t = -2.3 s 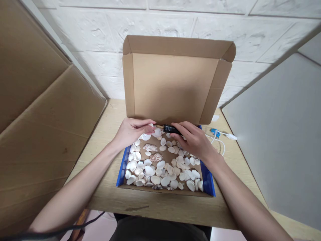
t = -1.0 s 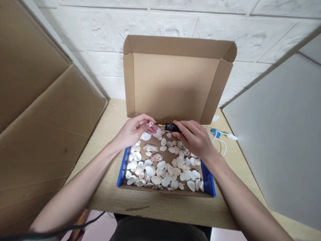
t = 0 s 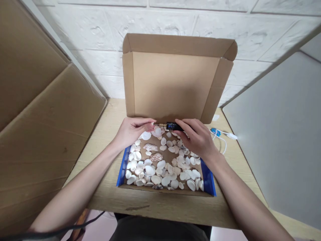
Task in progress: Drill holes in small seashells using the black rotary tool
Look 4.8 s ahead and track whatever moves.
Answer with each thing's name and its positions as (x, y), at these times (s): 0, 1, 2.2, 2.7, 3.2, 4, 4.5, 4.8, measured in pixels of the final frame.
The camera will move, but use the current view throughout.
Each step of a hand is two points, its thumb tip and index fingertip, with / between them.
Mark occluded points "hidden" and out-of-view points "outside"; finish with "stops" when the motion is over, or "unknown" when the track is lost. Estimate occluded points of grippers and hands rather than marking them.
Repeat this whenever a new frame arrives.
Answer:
black rotary tool: (176, 127) (175, 128) (171, 131) (170, 130) (171, 129) (174, 127) stops
left hand: (155, 125)/(156, 122) (155, 125)/(155, 121) (158, 129)/(158, 124) (158, 128)/(157, 123) (159, 130)/(158, 124) (155, 122)/(154, 116) (156, 125)/(157, 120) (156, 127)/(157, 121)
right hand: (176, 131)/(175, 121) (174, 133)/(173, 124) (170, 137)/(168, 125) (169, 137)/(167, 125) (170, 136)/(168, 124) (173, 131)/(172, 123) (175, 130)/(172, 123) (177, 128)/(172, 122)

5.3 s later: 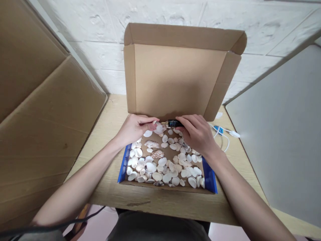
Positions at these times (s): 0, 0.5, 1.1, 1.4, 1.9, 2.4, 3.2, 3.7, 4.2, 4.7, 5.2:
black rotary tool: (178, 124) (178, 124) (178, 126) (179, 124) (175, 128) (174, 129) (174, 130) (173, 130) (174, 127) (174, 128) (179, 124)
left hand: (157, 124)/(160, 120) (157, 125)/(160, 120) (157, 124)/(159, 120) (157, 125)/(159, 119) (158, 125)/(159, 118) (158, 125)/(159, 118) (159, 127)/(159, 121) (160, 128)/(160, 122) (161, 128)/(162, 120) (161, 129)/(163, 122) (159, 125)/(160, 117)
right hand: (178, 126)/(175, 119) (177, 128)/(174, 121) (176, 129)/(175, 124) (179, 127)/(175, 120) (172, 133)/(172, 123) (172, 134)/(171, 124) (171, 135)/(169, 125) (171, 135)/(169, 126) (173, 132)/(171, 123) (173, 132)/(170, 123) (178, 127)/(176, 121)

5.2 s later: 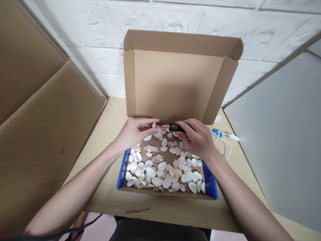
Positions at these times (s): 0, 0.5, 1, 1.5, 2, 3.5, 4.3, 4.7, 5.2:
black rotary tool: (179, 128) (178, 128) (178, 126) (175, 131) (172, 132) (178, 128) stops
left hand: (159, 129)/(160, 120) (158, 129)/(160, 120) (158, 128)/(159, 123) (160, 131)/(161, 127) (162, 133)/(162, 126) (158, 127)/(159, 122) stops
right hand: (178, 131)/(176, 124) (177, 131)/(176, 124) (178, 130)/(175, 122) (172, 137)/(170, 126) (171, 138)/(168, 127) (178, 132)/(175, 124) (178, 130)/(175, 120) (183, 128)/(175, 120) (181, 130)/(174, 122)

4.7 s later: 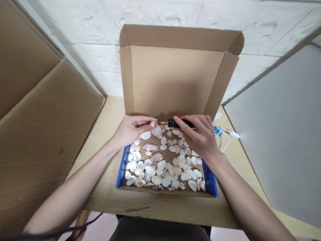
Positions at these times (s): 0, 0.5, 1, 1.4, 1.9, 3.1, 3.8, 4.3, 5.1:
black rotary tool: (178, 124) (177, 125) (175, 129) (171, 130) (171, 130) (174, 127) (171, 130) (178, 125) (178, 123)
left hand: (157, 126)/(158, 120) (157, 128)/(158, 121) (158, 127)/(157, 119) (160, 129)/(159, 123) (161, 130)/(160, 124) (158, 126)/(158, 120) (159, 129)/(160, 122) (155, 121)/(155, 114) (154, 121)/(155, 115)
right hand: (183, 126)/(174, 118) (180, 128)/(173, 120) (172, 134)/(172, 121) (170, 136)/(168, 124) (169, 136)/(167, 122) (174, 131)/(170, 121) (169, 135)/(168, 124) (176, 129)/(175, 120) (179, 126)/(175, 118)

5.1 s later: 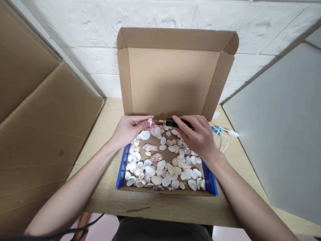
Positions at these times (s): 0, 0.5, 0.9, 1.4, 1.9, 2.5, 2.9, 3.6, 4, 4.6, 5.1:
black rotary tool: (176, 123) (176, 126) (175, 126) (172, 129) (170, 131) (173, 129) (173, 131) (173, 130) (178, 125) (177, 126) (176, 124)
small white seashell: (150, 122) (151, 124) (151, 125) (153, 127) (154, 128) (156, 128) (154, 127) (154, 128) (150, 125) stops
left hand: (153, 121)/(154, 116) (156, 126)/(155, 119) (156, 127)/(155, 121) (158, 131)/(157, 124) (159, 130)/(158, 125) (159, 135)/(159, 125) (160, 131)/(160, 125) (158, 131)/(159, 128) (155, 127)/(157, 120) stops
right hand: (178, 126)/(174, 118) (177, 129)/(173, 120) (178, 129)/(171, 121) (170, 135)/(168, 124) (167, 136)/(167, 126) (170, 134)/(170, 125) (171, 135)/(170, 127) (172, 133)/(172, 126) (177, 128)/(177, 123) (174, 130)/(175, 123) (179, 128)/(172, 120)

